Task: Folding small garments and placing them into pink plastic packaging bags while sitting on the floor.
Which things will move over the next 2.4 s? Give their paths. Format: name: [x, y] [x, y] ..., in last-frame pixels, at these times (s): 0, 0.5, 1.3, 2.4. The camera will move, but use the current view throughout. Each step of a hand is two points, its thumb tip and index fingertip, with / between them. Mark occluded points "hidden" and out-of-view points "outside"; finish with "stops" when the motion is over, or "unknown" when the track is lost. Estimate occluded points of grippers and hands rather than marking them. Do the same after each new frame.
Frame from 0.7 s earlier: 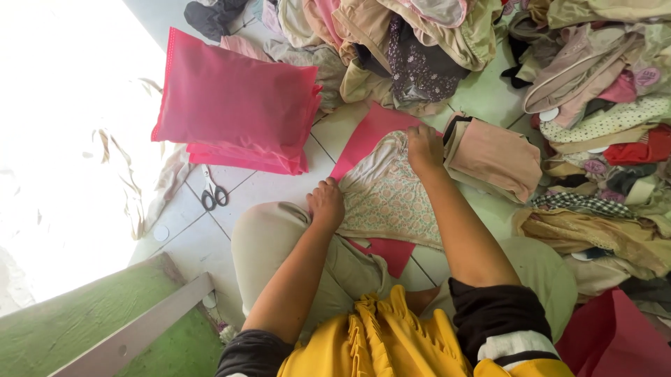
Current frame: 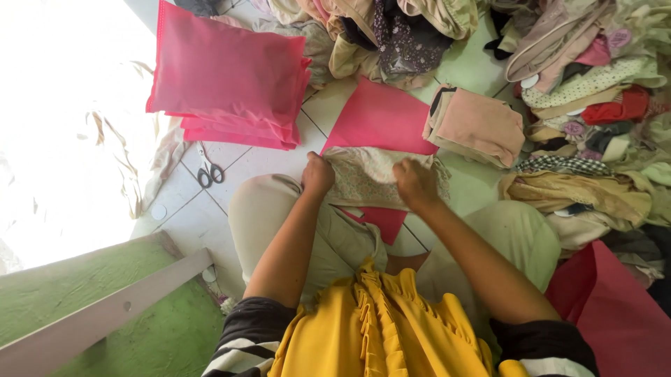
floral patterned underwear: [380, 178] [384, 192] [425, 196] [405, 189]
left hand: [325, 163]/[316, 161] [326, 171]/[316, 167] [448, 198]/[447, 186] [399, 186]/[392, 183]
right hand: [401, 169]/[400, 174] [393, 225]/[392, 211] [469, 188]/[466, 191] [415, 209]/[422, 191]

